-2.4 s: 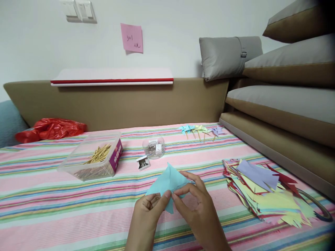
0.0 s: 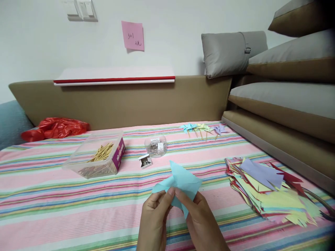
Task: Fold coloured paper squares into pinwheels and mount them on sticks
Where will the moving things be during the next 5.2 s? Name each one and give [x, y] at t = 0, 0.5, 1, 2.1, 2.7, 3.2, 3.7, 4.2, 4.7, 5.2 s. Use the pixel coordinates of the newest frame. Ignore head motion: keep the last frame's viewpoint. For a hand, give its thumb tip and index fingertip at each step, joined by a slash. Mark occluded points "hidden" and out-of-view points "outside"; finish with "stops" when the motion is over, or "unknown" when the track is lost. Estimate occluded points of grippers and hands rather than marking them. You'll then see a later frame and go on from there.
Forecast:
light blue paper pinwheel: [178, 185] [176, 187] [176, 187] [169, 186] [168, 184] [173, 185] [174, 185] [175, 186] [174, 186] [178, 194]
left hand: [174, 189]/[173, 193] [171, 189]/[171, 194] [173, 188]/[172, 192] [164, 184]/[165, 190] [166, 185]/[163, 197] [173, 189]/[171, 198] [174, 190]/[172, 196] [174, 189]/[173, 196] [174, 189]/[172, 196] [176, 193]/[169, 207]
right hand: [175, 188]/[171, 185] [175, 187]/[172, 184] [175, 188]/[172, 186] [193, 183]/[193, 181] [180, 197]/[173, 198] [181, 192]/[180, 196] [179, 191]/[180, 197] [181, 191]/[184, 198] [180, 193]/[182, 198] [182, 194]/[179, 194]

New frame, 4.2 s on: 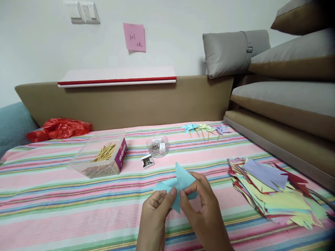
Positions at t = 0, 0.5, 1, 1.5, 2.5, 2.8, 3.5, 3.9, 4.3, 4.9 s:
light blue paper pinwheel: [177, 186] [177, 186] [181, 194] [182, 199] [178, 186] [175, 185] [166, 187] [172, 184] stops
left hand: [177, 189]/[175, 196] [176, 189]/[174, 196] [179, 193]/[172, 207] [179, 196]/[172, 182] [180, 190]/[180, 190] [173, 186]/[174, 189] [166, 183]/[165, 188] [172, 187]/[169, 196] [171, 185]/[166, 195] [172, 187]/[165, 199]
right hand: [183, 191]/[186, 198] [182, 193]/[185, 198] [184, 194]/[181, 194] [181, 198]/[180, 194] [181, 186]/[176, 178] [183, 184]/[181, 185] [178, 199]/[171, 201] [179, 192]/[176, 194] [181, 192]/[175, 190] [180, 192]/[179, 193]

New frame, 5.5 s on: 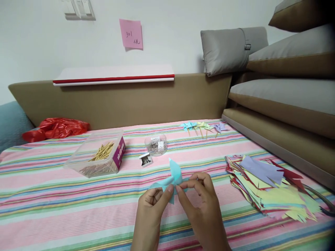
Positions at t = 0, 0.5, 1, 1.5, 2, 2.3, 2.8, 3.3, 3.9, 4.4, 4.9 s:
light blue paper pinwheel: [172, 181] [174, 182] [174, 184] [177, 189] [177, 186] [175, 185] [175, 185] [175, 186] [174, 185] stops
left hand: [173, 186]/[168, 197] [177, 188]/[174, 196] [173, 184]/[166, 200] [177, 189]/[165, 204] [178, 190]/[180, 195] [176, 187]/[179, 192] [173, 186]/[178, 193] [175, 188]/[177, 196] [174, 186]/[174, 197] [175, 188]/[177, 194] [176, 186]/[177, 189]
right hand: [181, 186]/[180, 190] [181, 187]/[181, 191] [181, 187]/[185, 174] [181, 190]/[179, 197] [179, 187]/[176, 192] [178, 187]/[174, 190] [177, 186]/[174, 188] [177, 186]/[174, 191] [177, 187]/[176, 192] [178, 185]/[176, 184] [178, 184]/[176, 178]

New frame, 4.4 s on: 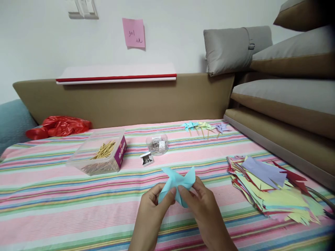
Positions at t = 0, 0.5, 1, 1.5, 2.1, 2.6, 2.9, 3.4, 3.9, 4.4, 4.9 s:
light blue paper pinwheel: [176, 184] [176, 183] [175, 183] [175, 184] [175, 184] [175, 185] [175, 185] [170, 186] [168, 184] [173, 186] [174, 189]
left hand: [176, 187]/[178, 193] [177, 186]/[178, 189] [175, 185]/[175, 189] [178, 187]/[175, 193] [177, 187]/[176, 194] [178, 188]/[174, 198] [177, 187]/[176, 197] [170, 184]/[170, 192] [169, 186]/[166, 195] [175, 187]/[173, 198] [177, 190]/[176, 198]
right hand: [180, 184]/[177, 184] [179, 183]/[177, 178] [178, 184]/[176, 181] [178, 185]/[179, 182] [177, 185]/[179, 182] [177, 184]/[179, 182] [177, 185]/[180, 183] [191, 175]/[187, 180] [172, 185]/[170, 184] [175, 186]/[175, 191] [176, 186]/[177, 192]

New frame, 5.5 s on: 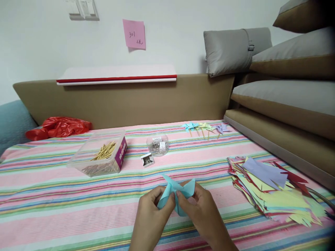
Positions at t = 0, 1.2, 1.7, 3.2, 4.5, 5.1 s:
light blue paper pinwheel: [176, 192] [111, 173] [100, 180] [102, 179] [150, 178] [157, 180]
small open pin box: [148, 160] [148, 160] [144, 162] [141, 162] [147, 158] [147, 158]
left hand: [175, 192]/[176, 203] [109, 172]/[109, 173] [96, 179]/[99, 177] [98, 180]/[104, 179] [150, 177]/[152, 182] [158, 180]/[158, 190]
right hand: [177, 190]/[177, 195] [181, 180]/[179, 185] [150, 166]/[150, 165] [150, 164]/[151, 157] [200, 189]/[197, 195] [203, 192]/[202, 197]

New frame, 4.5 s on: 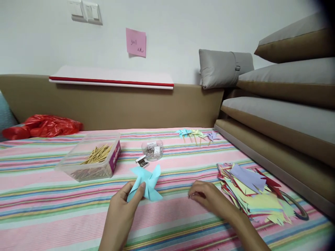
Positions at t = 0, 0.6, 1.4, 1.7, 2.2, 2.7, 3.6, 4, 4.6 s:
light blue paper pinwheel: [146, 183] [153, 184] [160, 186] [170, 187] [173, 189] stops
small metal pin: hidden hidden [180, 200] [173, 196] [175, 194] stops
left hand: [147, 182]/[148, 187] [155, 185]/[153, 195] [161, 187]/[159, 195] [171, 192]/[170, 197] [173, 194]/[173, 203] stops
right hand: [193, 194]/[190, 200] [195, 197]/[194, 202] [185, 198]/[185, 202] [175, 195]/[175, 201] [179, 193]/[179, 201] stops

